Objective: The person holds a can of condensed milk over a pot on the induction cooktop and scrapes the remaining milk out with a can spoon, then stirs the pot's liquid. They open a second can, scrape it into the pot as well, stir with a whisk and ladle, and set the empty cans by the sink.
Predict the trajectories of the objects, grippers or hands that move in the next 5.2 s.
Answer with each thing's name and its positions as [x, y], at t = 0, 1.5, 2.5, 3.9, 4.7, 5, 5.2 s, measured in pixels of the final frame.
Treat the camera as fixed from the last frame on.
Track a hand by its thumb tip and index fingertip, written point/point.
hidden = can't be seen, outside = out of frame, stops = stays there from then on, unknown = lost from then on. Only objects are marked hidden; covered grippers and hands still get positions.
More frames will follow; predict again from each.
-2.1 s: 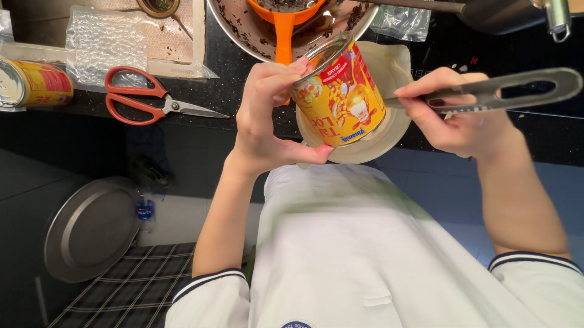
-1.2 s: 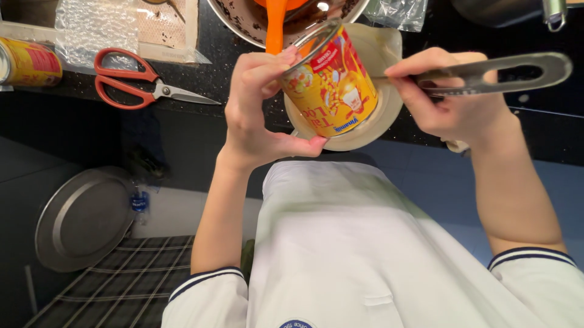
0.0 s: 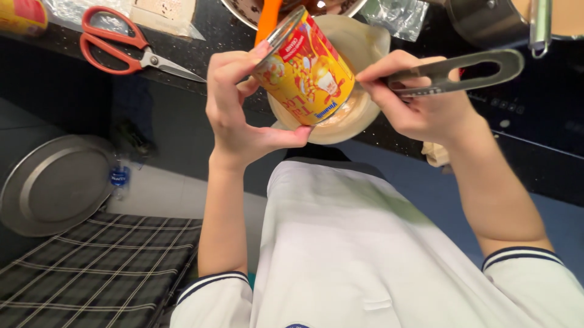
yellow condensed milk can: [306, 69] [298, 79] stops
long steel spoon with slotted handle: [420, 80] [421, 88] [412, 103] [416, 90] [407, 103] [420, 102] [409, 104]
left hand: [312, 117]/[258, 59] [305, 124]/[251, 69] [305, 122]/[250, 66] [301, 121]/[242, 68] [304, 121]/[247, 67] stops
right hand: [370, 85]/[368, 78] [378, 89]/[373, 84] [367, 96]/[362, 90] [368, 85]/[365, 80] [365, 102]/[357, 96] [374, 101]/[369, 94] [366, 96]/[360, 91]

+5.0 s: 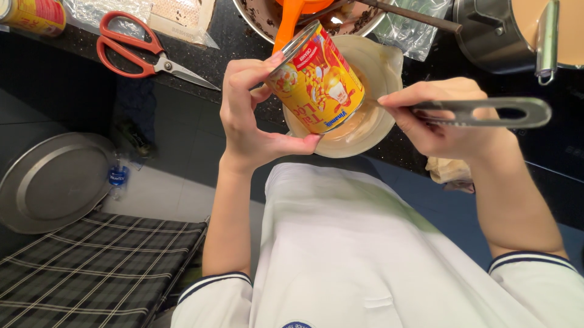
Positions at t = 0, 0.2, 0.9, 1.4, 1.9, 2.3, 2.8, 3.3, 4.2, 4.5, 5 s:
yellow condensed milk can: [318, 80] [319, 79] [317, 79] [316, 72] [323, 67] [330, 60] [321, 50] [293, 40] [308, 44] [306, 42] [275, 54]
long steel spoon with slotted handle: [438, 111] [428, 113] [450, 113] [453, 143] [445, 186] [453, 200] [437, 219] [431, 206] [460, 204] [443, 207] [447, 160]
left hand: [318, 124]/[272, 68] [321, 125]/[273, 68] [321, 124]/[270, 66] [325, 120]/[269, 67] [331, 117]/[273, 66] [341, 111]/[278, 60] [340, 96]/[272, 56] [277, 63]/[248, 45] [311, 72]/[256, 39] [300, 68]/[252, 36] [235, 70]/[245, 58]
right hand: [391, 108]/[388, 101] [384, 103]/[380, 97] [409, 104]/[405, 97] [475, 156]/[442, 134] [450, 181]/[449, 184] [452, 203]/[459, 207] [429, 239]/[441, 245] [429, 227]/[430, 226] [477, 262]/[494, 252] [464, 266]/[460, 253] [448, 182]/[444, 159]

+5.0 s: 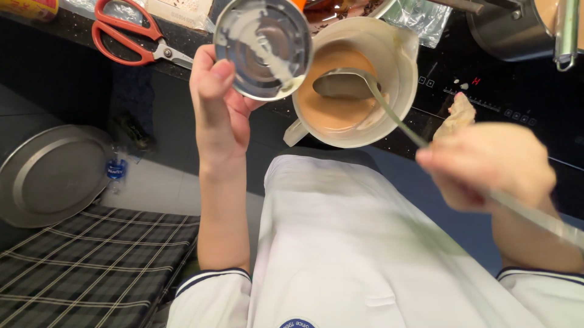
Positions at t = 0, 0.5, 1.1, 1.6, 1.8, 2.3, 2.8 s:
yellow condensed milk can: [263, 47] [211, 80] [195, 77] [208, 78] [208, 81] [210, 84] [214, 81]
long steel spoon with slotted handle: [433, 153] [416, 79] [387, 101] [389, 94] [396, 78] [396, 78] [390, 90]
left hand: [221, 62]/[232, 52] [173, 98]/[191, 74] [162, 89]/[179, 68] [179, 95]/[192, 80] [182, 101]/[193, 86] [183, 104]/[196, 93] [185, 99]/[198, 89]
right hand: [435, 174]/[430, 151] [409, 64]/[408, 63] [357, 93]/[352, 86] [368, 93]/[355, 84] [368, 84]/[354, 74] [372, 78]/[353, 71] [371, 80]/[354, 81]

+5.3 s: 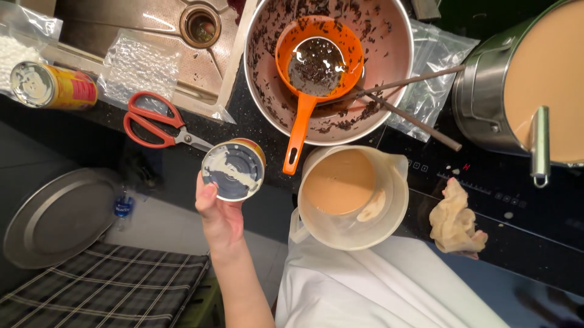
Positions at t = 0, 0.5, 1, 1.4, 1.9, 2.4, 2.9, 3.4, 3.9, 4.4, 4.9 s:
yellow condensed milk can: [234, 169] [230, 171] [226, 177] [230, 181] [233, 171] [301, 145] [476, 143] [506, 146] [508, 96] [555, 83] [548, 82]
long steel spoon with slotted handle: hidden hidden hidden [418, 231] [384, 242] [425, 153] stops
steel whisk: [540, 141] [540, 141] [540, 141] [540, 141] [540, 141] [540, 141] [540, 141] [565, 133] outside outside outside
left hand: [209, 184]/[218, 157] [204, 187]/[213, 159] [203, 196]/[209, 167] [204, 202]/[212, 177] [202, 188]/[213, 156] [267, 147]/[292, 103] [448, 149]/[446, 128] [486, 162]/[458, 142] [515, 116]/[472, 88] [529, 124]/[545, 67] [521, 120]/[539, 60]

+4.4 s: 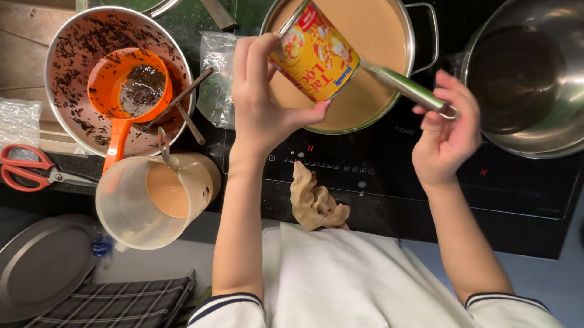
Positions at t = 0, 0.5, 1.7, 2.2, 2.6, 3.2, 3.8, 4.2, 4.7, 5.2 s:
steel whisk: [401, 85] [404, 78] [384, 96] [411, 42] [394, 76] [389, 35] [434, 65] [382, 64] [443, 60] [395, 96]
left hand: [325, 94]/[281, 41] [320, 91]/[278, 35] [315, 87]/[269, 37] [315, 90]/[272, 41] [316, 88]/[271, 40] [316, 89]/[271, 37] [321, 89]/[276, 37] stops
right hand: [427, 113]/[440, 91] [414, 80]/[417, 80] [388, 86]/[390, 86] [427, 46]/[426, 42] [388, 72]/[388, 66] [405, 47]/[402, 40] [438, 62]/[440, 59] [382, 70]/[380, 63] [446, 59]/[446, 59] [397, 96]/[395, 94]

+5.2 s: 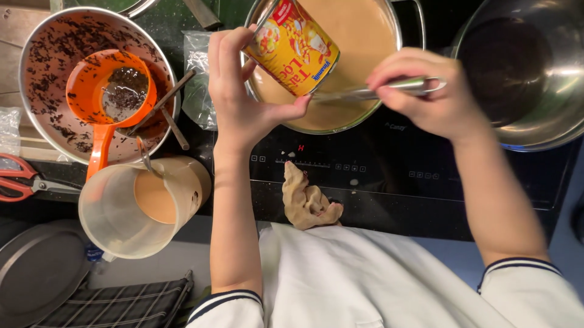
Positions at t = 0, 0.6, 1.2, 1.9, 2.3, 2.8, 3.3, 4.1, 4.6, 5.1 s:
steel whisk: [379, 91] [376, 40] [424, 70] [405, 91] [368, 64] [424, 53] [383, 90] [377, 90] [367, 59] [405, 84]
right hand: [383, 91]/[381, 89] [384, 51]/[380, 45] [418, 60]/[420, 63] [404, 92]/[402, 91] [363, 78]/[365, 72] [432, 51]/[434, 51] [384, 79]/[382, 83] [375, 89]/[372, 86] [363, 70]/[365, 63] [401, 79]/[405, 78]

